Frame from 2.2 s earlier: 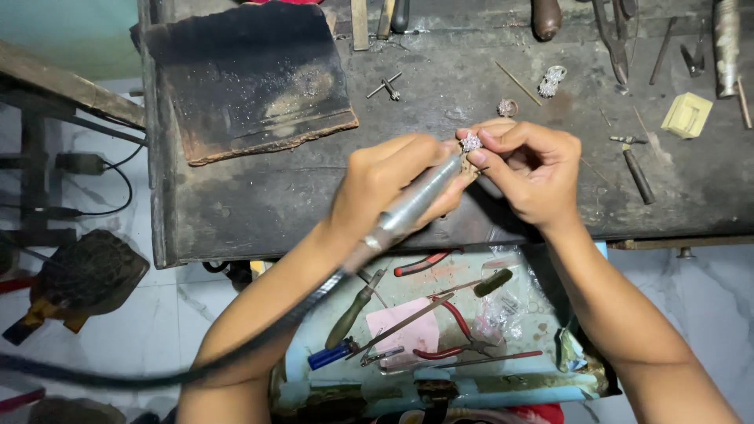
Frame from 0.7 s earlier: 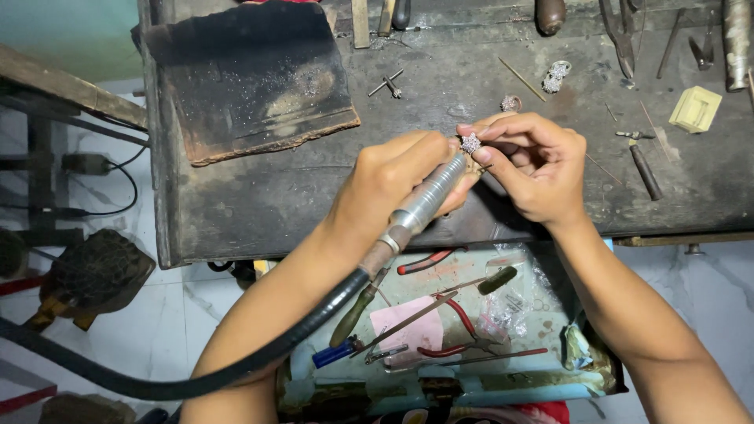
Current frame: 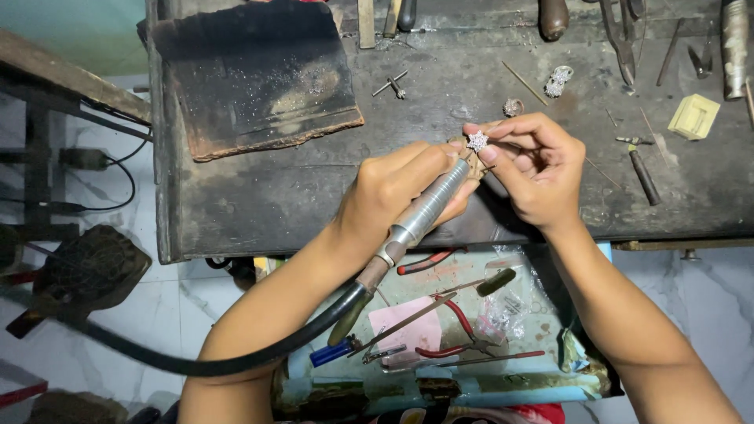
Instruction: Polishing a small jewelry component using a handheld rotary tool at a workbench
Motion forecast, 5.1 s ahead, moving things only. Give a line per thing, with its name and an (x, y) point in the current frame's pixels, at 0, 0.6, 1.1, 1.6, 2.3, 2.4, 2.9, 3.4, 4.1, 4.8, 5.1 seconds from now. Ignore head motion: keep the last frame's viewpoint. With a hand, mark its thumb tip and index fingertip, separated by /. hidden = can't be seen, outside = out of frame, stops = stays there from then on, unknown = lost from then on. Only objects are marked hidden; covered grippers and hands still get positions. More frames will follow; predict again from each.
silver rotary tool handpiece with black flex shaft: (424, 211) (427, 209) (441, 215) (416, 207) (423, 206) (422, 206) (444, 221) (422, 210) (427, 215) (443, 215) (395, 190)
left hand: (464, 176)/(459, 173) (460, 178)/(454, 175) (475, 174)/(465, 177) (466, 179)/(451, 168) (467, 179)/(452, 169) (466, 179)/(452, 169) (480, 182)/(464, 186) (468, 185)/(449, 177) (474, 181)/(456, 178) (476, 177)/(459, 182) (466, 165)/(439, 155)
right hand: (482, 149)/(492, 133) (481, 149)/(492, 135) (478, 152)/(491, 143) (480, 147)/(488, 132) (479, 146)/(486, 137) (478, 145)/(485, 137) (474, 149)/(485, 145) (477, 150)/(486, 140) (477, 148)/(487, 141) (470, 150)/(487, 150) (476, 147)/(489, 114)

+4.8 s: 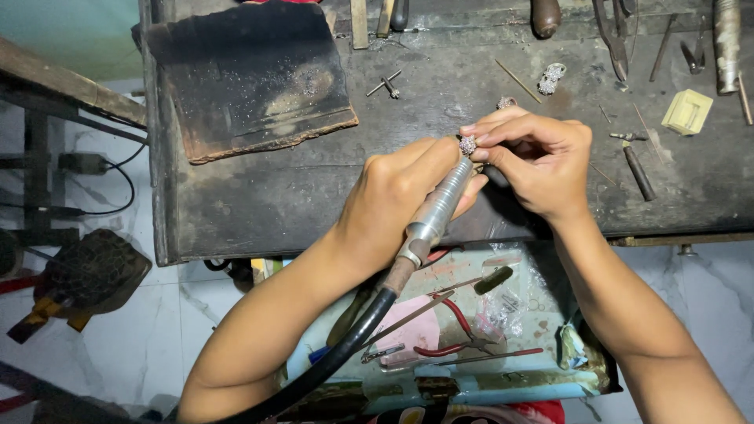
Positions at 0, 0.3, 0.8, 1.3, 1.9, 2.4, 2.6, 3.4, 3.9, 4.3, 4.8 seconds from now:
silver rotary tool handpiece with black flex shaft: (435, 213) (387, 190) (392, 184) (411, 201) (416, 203) (439, 218) (447, 220) (420, 209) (429, 215) (408, 199) (384, 174)
left hand: (467, 175)/(451, 180) (456, 164)/(429, 154) (452, 161)/(433, 151) (458, 173)/(442, 163) (457, 172)/(443, 168) (468, 176)/(455, 180) (478, 181)/(469, 170) (452, 172)/(445, 171) (465, 173)/(453, 177) (458, 174)/(442, 164) (445, 156)/(421, 145)
right hand: (463, 149)/(480, 148) (469, 145)/(481, 113) (474, 145)/(482, 122) (472, 153)/(481, 130) (468, 154)/(480, 135) (465, 151)/(477, 152) (470, 149)/(479, 153) (471, 152)/(483, 144) (469, 148)/(481, 151) (476, 146)/(484, 136) (479, 145)/(489, 130)

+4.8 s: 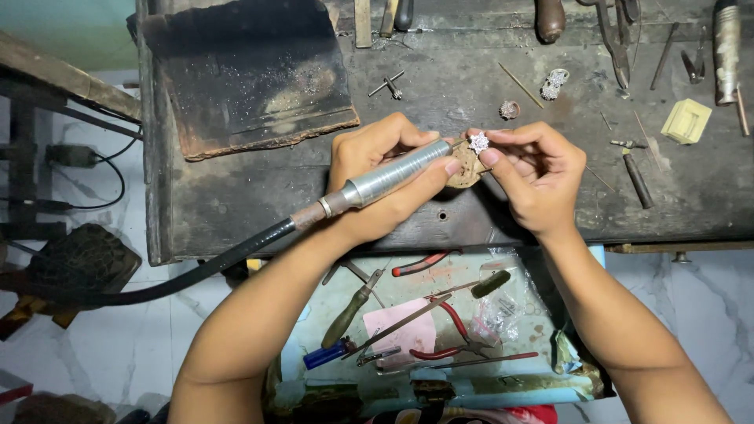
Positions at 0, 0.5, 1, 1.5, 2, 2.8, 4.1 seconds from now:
silver rotary tool handpiece with black flex shaft: (388, 178) (379, 179) (385, 180) (386, 184) (408, 206) (423, 208) (426, 217)
small silver flower-shaped ring: (478, 143) (514, 158) (523, 184) (522, 189) (479, 145) stops
left hand: (450, 161)/(425, 149) (447, 163)/(428, 150) (454, 169)/(433, 157) (453, 169)/(432, 163) (469, 183)/(450, 169) (468, 173)/(456, 171) (466, 180)/(459, 174)
right hand: (482, 149)/(492, 135) (506, 167)/(530, 164) (513, 200)/(543, 193) (509, 206)/(543, 200) (481, 154)/(492, 146) stops

